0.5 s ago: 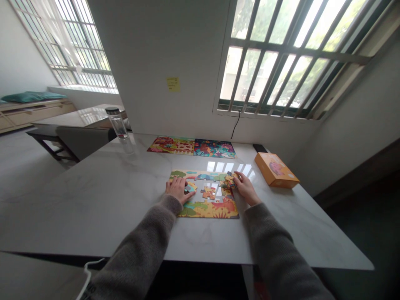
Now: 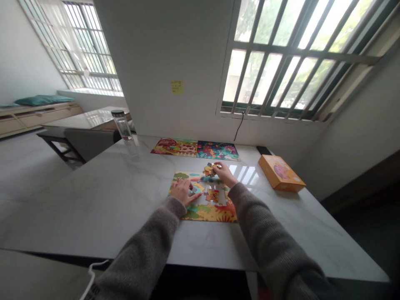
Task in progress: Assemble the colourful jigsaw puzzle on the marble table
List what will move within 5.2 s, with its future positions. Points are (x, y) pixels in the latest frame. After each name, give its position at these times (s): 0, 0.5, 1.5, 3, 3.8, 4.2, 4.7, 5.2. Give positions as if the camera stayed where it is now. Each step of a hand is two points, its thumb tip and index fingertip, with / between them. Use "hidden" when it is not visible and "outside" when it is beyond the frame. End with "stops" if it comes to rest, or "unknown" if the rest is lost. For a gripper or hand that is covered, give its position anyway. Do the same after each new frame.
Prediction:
grey, teal and yellow jigsaw piece: (196, 189) (196, 189) (203, 188) (203, 189) (204, 189) (204, 189) (203, 191) (198, 194)
orange patterned jigsaw piece: (213, 195) (213, 195) hidden (213, 195) (230, 190) stops
left hand: (200, 192)/(192, 189) (199, 192)/(192, 190) (201, 196)/(199, 182) (198, 194)/(200, 182) (200, 195)/(201, 184) (200, 195)/(202, 186) (169, 183)/(174, 181) (168, 188)/(174, 189)
right hand: (213, 167)/(213, 165) (207, 164)/(209, 167) (208, 185)/(213, 192) (215, 193)/(217, 189) (238, 183)/(236, 181) (208, 198)/(204, 187) (208, 199)/(205, 187) (202, 202)/(200, 193)

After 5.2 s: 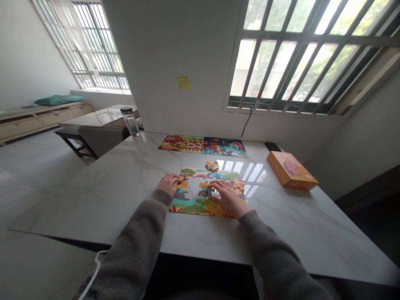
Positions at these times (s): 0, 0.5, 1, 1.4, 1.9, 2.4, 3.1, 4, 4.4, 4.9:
grey, teal and yellow jigsaw piece: (204, 190) (190, 193) stops
orange patterned jigsaw piece: (238, 187) (238, 187) (238, 187) (238, 187) (237, 185) (232, 182) (209, 194) (205, 194) (220, 182) (216, 186)
left hand: (175, 183)/(181, 184) (180, 187)/(184, 189) (188, 193)/(189, 186) (187, 192)/(189, 187) (187, 190)/(189, 187) (187, 183)/(190, 184) (201, 201)/(206, 186) (197, 202)/(203, 187) (190, 186)/(194, 173) (179, 186)/(185, 182)
right hand: (209, 197)/(207, 188) (196, 197)/(194, 191) (197, 197)/(191, 193) (202, 195)/(198, 189) (241, 186)/(241, 181) (237, 180)/(241, 181) (216, 188)/(217, 189) (211, 203)/(207, 188) (225, 190)/(224, 180) (222, 194)/(220, 184)

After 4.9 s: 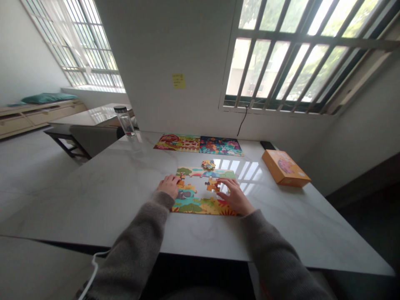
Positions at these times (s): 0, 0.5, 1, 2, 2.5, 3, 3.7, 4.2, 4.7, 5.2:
black and yellow jigsaw piece: (208, 165) (208, 165) (208, 165) (208, 165) (207, 164) (209, 164) (198, 186) (199, 189) (200, 192) (200, 192)
orange patterned jigsaw piece: (212, 185) (196, 182) (188, 181) stops
left hand: (175, 185)/(181, 181) (176, 185)/(182, 181) (180, 186)/(183, 181) (188, 189)/(190, 182) (188, 189)/(190, 182) (188, 189)/(190, 182) (194, 193)/(197, 184) (191, 191)/(195, 185) (186, 190)/(190, 193) (190, 194)/(196, 195)
right hand: (218, 192)/(217, 182) (203, 189)/(200, 181) (194, 185)/(190, 181) (199, 180)/(194, 177) (210, 169)/(208, 166) (212, 169)/(211, 165) (202, 191)/(199, 185) (204, 193)/(200, 188) (205, 197)/(198, 194) (207, 196)/(198, 194)

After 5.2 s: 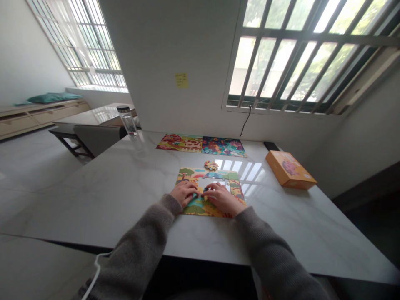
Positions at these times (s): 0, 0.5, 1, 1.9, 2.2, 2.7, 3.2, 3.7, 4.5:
yellow multicoloured jigsaw piece: (211, 165) (211, 165) (210, 166) (205, 170) (199, 183) (198, 188) (202, 185) stops
left hand: (192, 195)/(198, 196) (192, 196)/(199, 198) (192, 195)/(198, 196) (188, 182)/(190, 179) (194, 181)/(193, 179) (196, 184)/(195, 180) (192, 186)/(196, 183) (194, 192)/(199, 187) (198, 197)/(201, 186)
right hand: (209, 197)/(200, 196) (208, 198)/(202, 195) (214, 173)/(210, 169) (206, 176)/(206, 166) (197, 189)/(198, 176) (201, 194)/(197, 186) (210, 186)/(208, 180) (206, 186)/(204, 183) (207, 188)/(203, 183)

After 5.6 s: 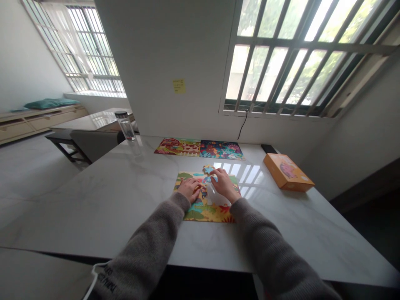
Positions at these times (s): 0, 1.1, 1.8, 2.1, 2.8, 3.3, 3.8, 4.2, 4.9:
blue jigsaw piece: (209, 172) (206, 184) (206, 187) (204, 191) (209, 185) (210, 184) (215, 188) (213, 185) (212, 185)
left hand: (199, 190)/(201, 188) (200, 181)/(200, 173) (205, 186)/(205, 178) (206, 185)/(204, 181) (205, 194)/(207, 180) (206, 196)/(207, 183) (199, 189)/(205, 186) (200, 192)/(205, 189) (206, 194)/(209, 190)
right hand: (212, 177)/(209, 175) (212, 191)/(207, 179) (214, 190)/(210, 182) (209, 193)/(212, 199) (214, 187)/(218, 194) (215, 194)/(213, 180) (218, 196)/(216, 188) (215, 192)/(212, 184) (215, 192)/(212, 187)

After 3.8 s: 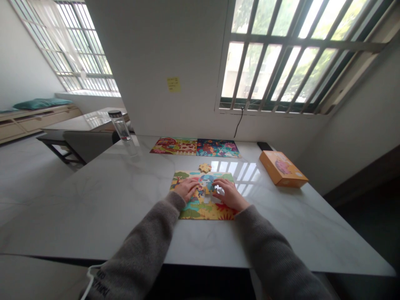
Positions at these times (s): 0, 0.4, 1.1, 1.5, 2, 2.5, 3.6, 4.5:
yellow spotted jigsaw piece: (205, 168) (205, 168) (205, 168) (205, 168) (205, 168) (205, 168) (204, 167) (204, 182)
left hand: (195, 188)/(201, 185) (196, 190)/(201, 188) (202, 193)/(205, 189) (202, 192)/(206, 188) (205, 192)/(208, 185) (203, 189)/(206, 186) (200, 189)/(203, 186) (203, 180)/(200, 177)
right hand: (214, 194)/(212, 186) (211, 190)/(208, 183) (211, 190)/(208, 185) (211, 189)/(208, 185) (212, 189)/(208, 184) (219, 183)/(216, 179) (206, 171)/(208, 166) (209, 189)/(205, 176)

